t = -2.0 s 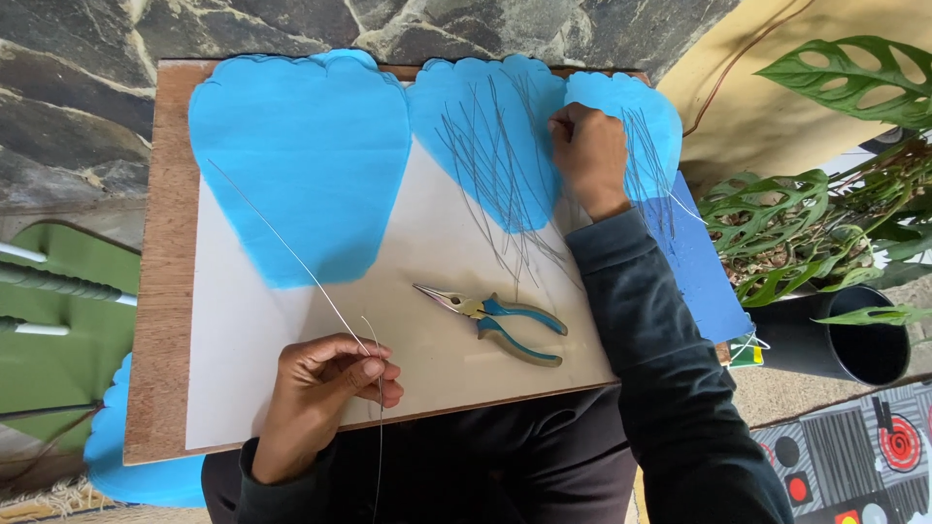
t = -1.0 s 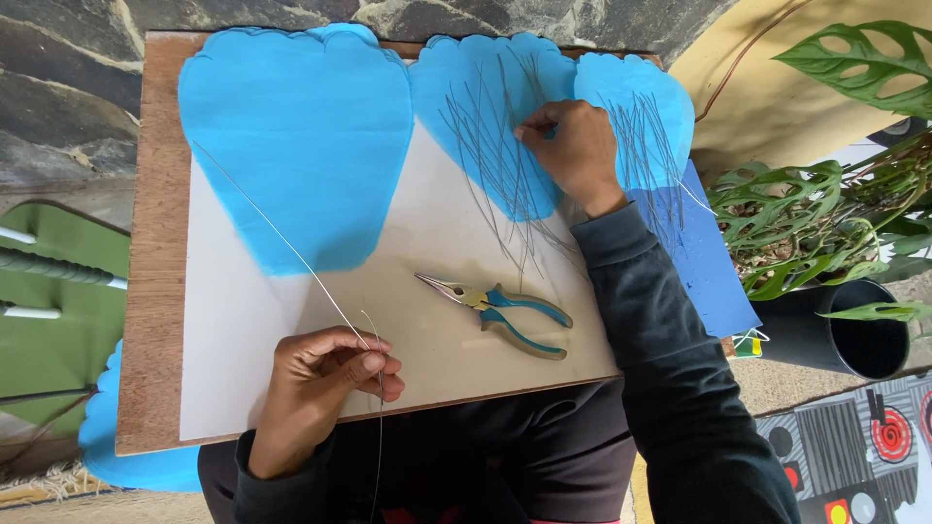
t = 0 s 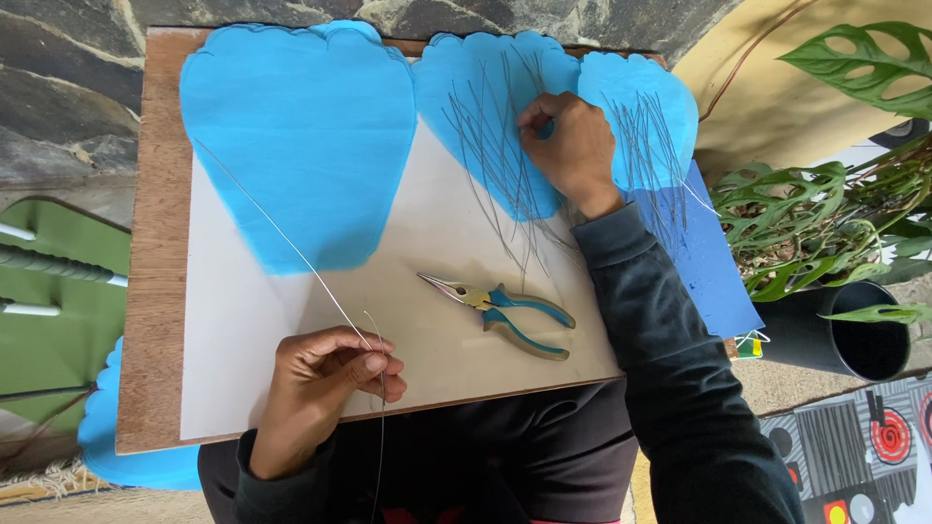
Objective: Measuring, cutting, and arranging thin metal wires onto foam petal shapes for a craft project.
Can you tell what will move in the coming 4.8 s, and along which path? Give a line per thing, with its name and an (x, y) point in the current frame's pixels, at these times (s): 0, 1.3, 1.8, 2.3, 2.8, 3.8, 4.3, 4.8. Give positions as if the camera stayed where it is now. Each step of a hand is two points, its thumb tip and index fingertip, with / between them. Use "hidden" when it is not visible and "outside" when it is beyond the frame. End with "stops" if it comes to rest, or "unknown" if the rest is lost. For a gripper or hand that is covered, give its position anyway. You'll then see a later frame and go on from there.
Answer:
right hand: (533, 136)/(524, 127) (520, 144)/(526, 132) (530, 147)/(518, 141) (508, 146)/(517, 143) (519, 147)/(502, 142) (502, 149)/(503, 145) (487, 145)/(503, 144) (483, 146)/(504, 144)

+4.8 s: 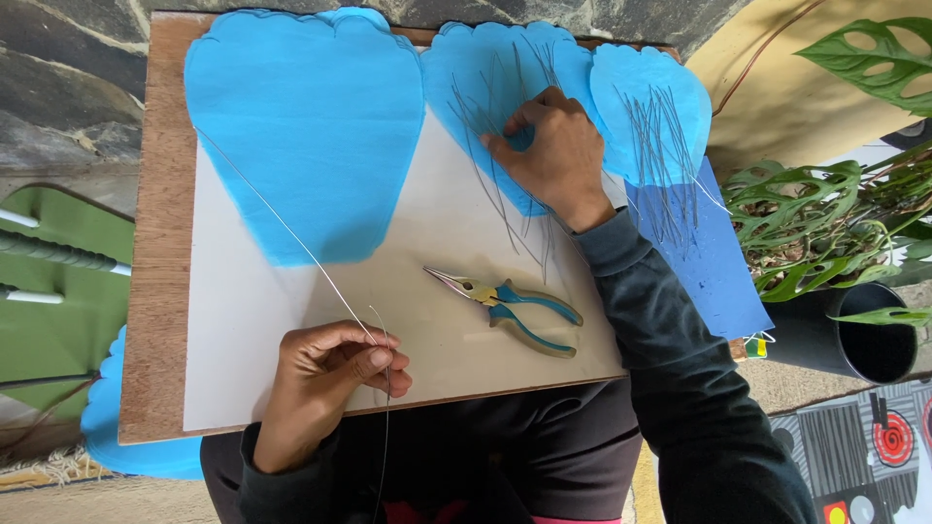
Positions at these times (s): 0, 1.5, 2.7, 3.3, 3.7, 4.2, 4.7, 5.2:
long thin metal wire: (389, 403) outside outside outside (408, 517) stops
cut length of thin metal wire: (293, 233) (402, 413) hidden hidden hidden hidden hidden hidden
bunch of cut metal wires: (510, 156) (563, 263) (526, 155) (536, 140) (555, 136) (569, 141) (560, 132) (556, 122)
left hand: (389, 356)/(393, 349) (444, 490)/(451, 475) (440, 494)/(447, 483) (422, 490)/(429, 478) (420, 483)/(428, 475) stops
right hand: (493, 140)/(514, 138) (401, 436)/(390, 432) (483, 204)/(491, 165) (521, 179)/(500, 160) (549, 172)/(533, 150) (606, 127)/(598, 106) (552, 146)/(567, 101) (561, 133)/(563, 99)

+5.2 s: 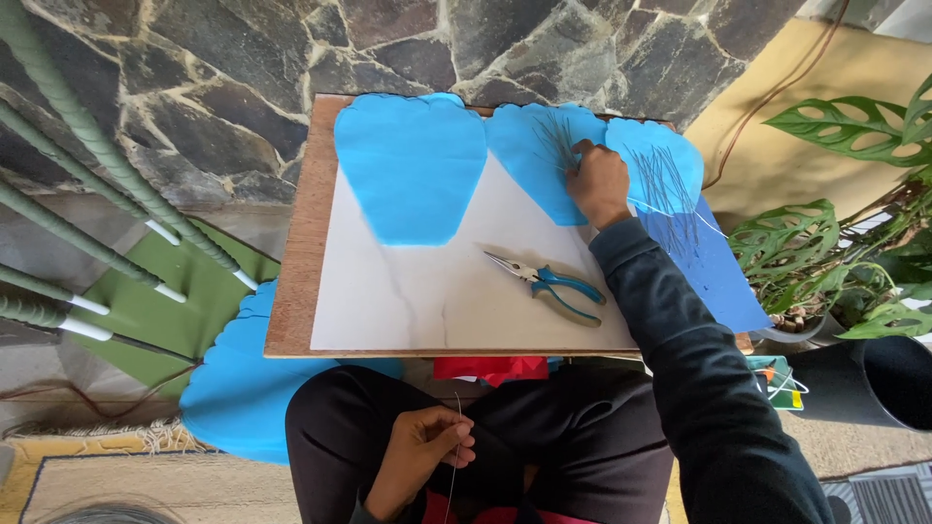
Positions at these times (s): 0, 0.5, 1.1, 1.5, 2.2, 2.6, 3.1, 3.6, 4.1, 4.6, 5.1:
long thin metal wire: (456, 458) (453, 458) (457, 456) (467, 459) (472, 411) (477, 373) (434, 318) (413, 251) (426, 243) (420, 236) (421, 252)
bunch of cut metal wires: (572, 164) (579, 177) (568, 165) (562, 151) (570, 186) stops
left hand: (466, 427)/(471, 428) (466, 427)/(471, 426) (469, 426)/(475, 427) (478, 436)/(483, 436) (481, 342)/(486, 338) (457, 249)/(454, 236) (437, 203)/(442, 196) (404, 140)/(407, 133) (434, 146)/(432, 142) (426, 147)/(429, 140) (427, 145)/(423, 155)
right hand: (577, 174)/(577, 151) (588, 177)/(583, 173) (562, 174)/(566, 174) (553, 144)/(556, 145) (514, 389)/(485, 351) (489, 455)/(497, 385) (453, 394)/(451, 335) (423, 337)/(425, 275) (425, 320)/(431, 257) (421, 313)/(425, 254) (417, 313)/(425, 255)

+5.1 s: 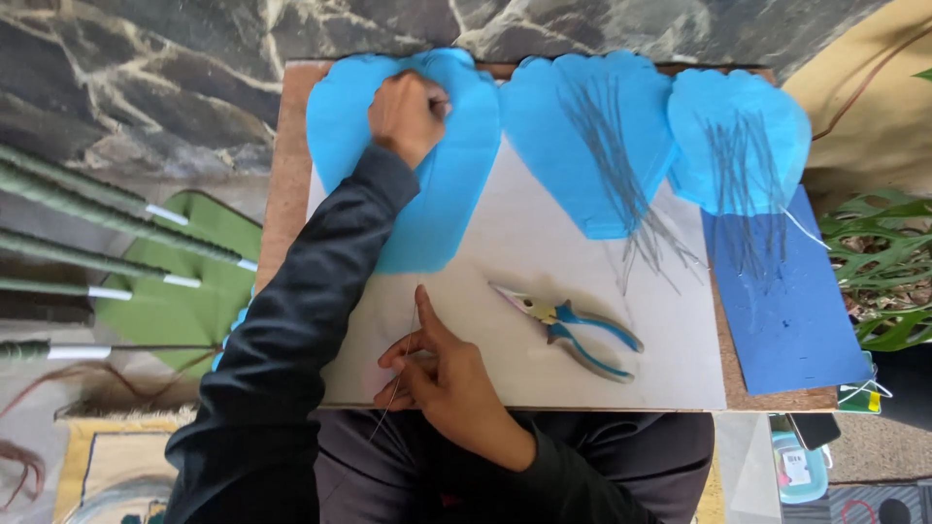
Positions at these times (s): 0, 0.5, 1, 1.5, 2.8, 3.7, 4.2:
blue-handled needle-nose pliers: (562, 322) (562, 322) (562, 322) (562, 322) (562, 322) (562, 317) (506, 326)
long thin metal wire: (421, 262) (422, 263) (409, 250) (402, 250) (409, 263) (421, 277) (426, 277)
left hand: (435, 103)/(430, 119) (439, 138)/(447, 91) (438, 150)/(451, 91) (437, 150)/(444, 88) (442, 160)/(438, 135) (435, 223)/(449, 122) (438, 220)/(450, 122)
right hand: (403, 368)/(418, 284) (398, 369)/(410, 291) (392, 366)/(409, 293) (377, 321)/(380, 271) (388, 337)/(384, 316) (574, 367)/(582, 335) (542, 359)/(507, 338)

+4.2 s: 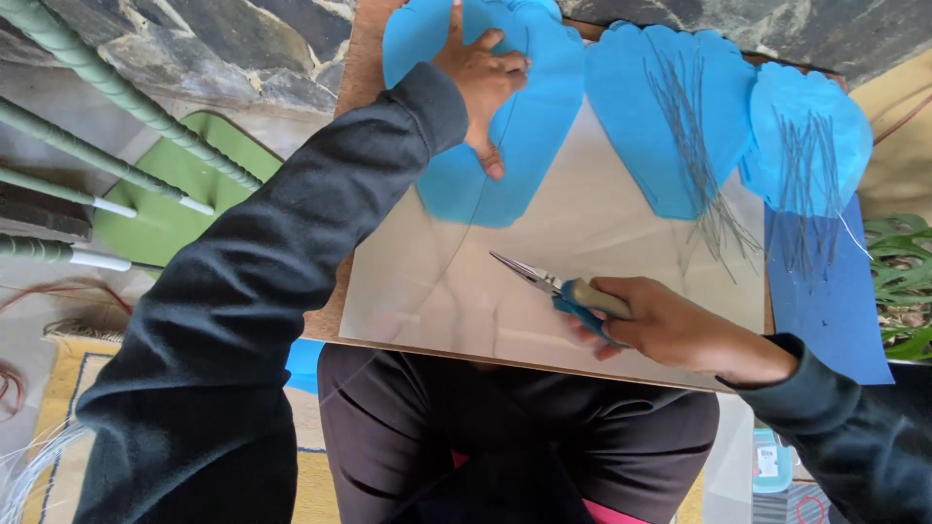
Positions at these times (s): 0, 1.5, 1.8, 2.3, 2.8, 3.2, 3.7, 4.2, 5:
blue-handled needle-nose pliers: (565, 294) (497, 256) (482, 257) (471, 252) (474, 252) (462, 247) (471, 254) (484, 260) (476, 256)
left hand: (489, 180)/(519, 79) (506, 179)/(522, 86) (508, 171)/(523, 83) (509, 172)/(517, 81) (510, 169)/(520, 82) (510, 171)/(520, 81) (512, 169)/(520, 79) stops
right hand: (605, 330)/(567, 305) (528, 285)/(522, 263) (503, 293)/(492, 281) (486, 293)/(479, 267) (496, 287)/(496, 262) (476, 284)/(476, 275) (485, 292)/(473, 268) (501, 299)/(488, 277) (490, 296)/(484, 272)

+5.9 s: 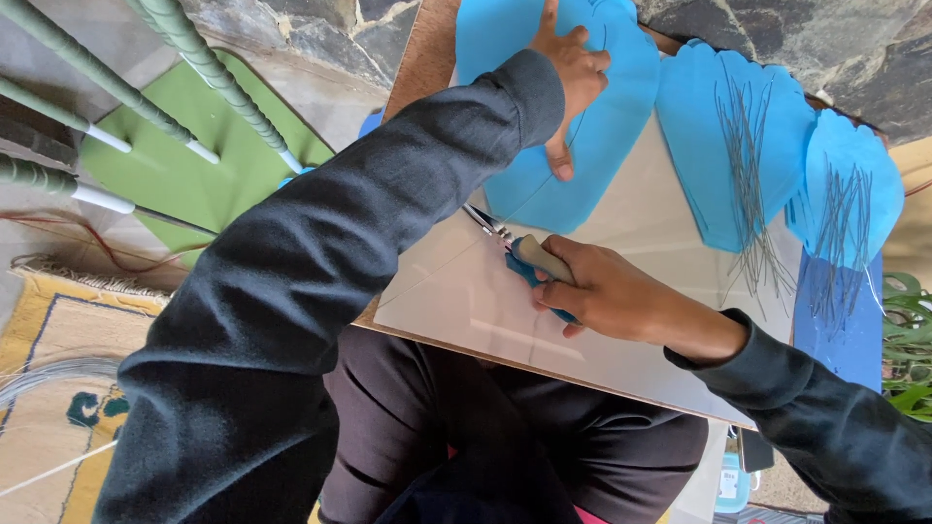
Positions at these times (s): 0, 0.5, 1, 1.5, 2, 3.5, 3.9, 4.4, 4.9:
blue-handled needle-nose pliers: (518, 250) (527, 260) (532, 261) (563, 270) stops
long thin metal wire: (505, 221) (509, 223) (513, 225) (538, 238) (539, 240) (537, 240) (537, 243) stops
left hand: (559, 174)/(583, 84) (558, 174)/(583, 83) (556, 177)/(582, 88) (555, 179)/(585, 90) (557, 181)/(582, 93) (556, 180)/(578, 94) (557, 181)/(579, 94) (556, 182)/(575, 97) (554, 181)/(566, 97)
right hand: (538, 296)/(526, 270) (552, 306)/(536, 280) (553, 301)/(552, 270) (573, 294)/(588, 285) (568, 297)/(594, 294) (601, 309)/(589, 302) (573, 304)/(595, 294) (558, 311)/(592, 290) (573, 302)/(586, 285)

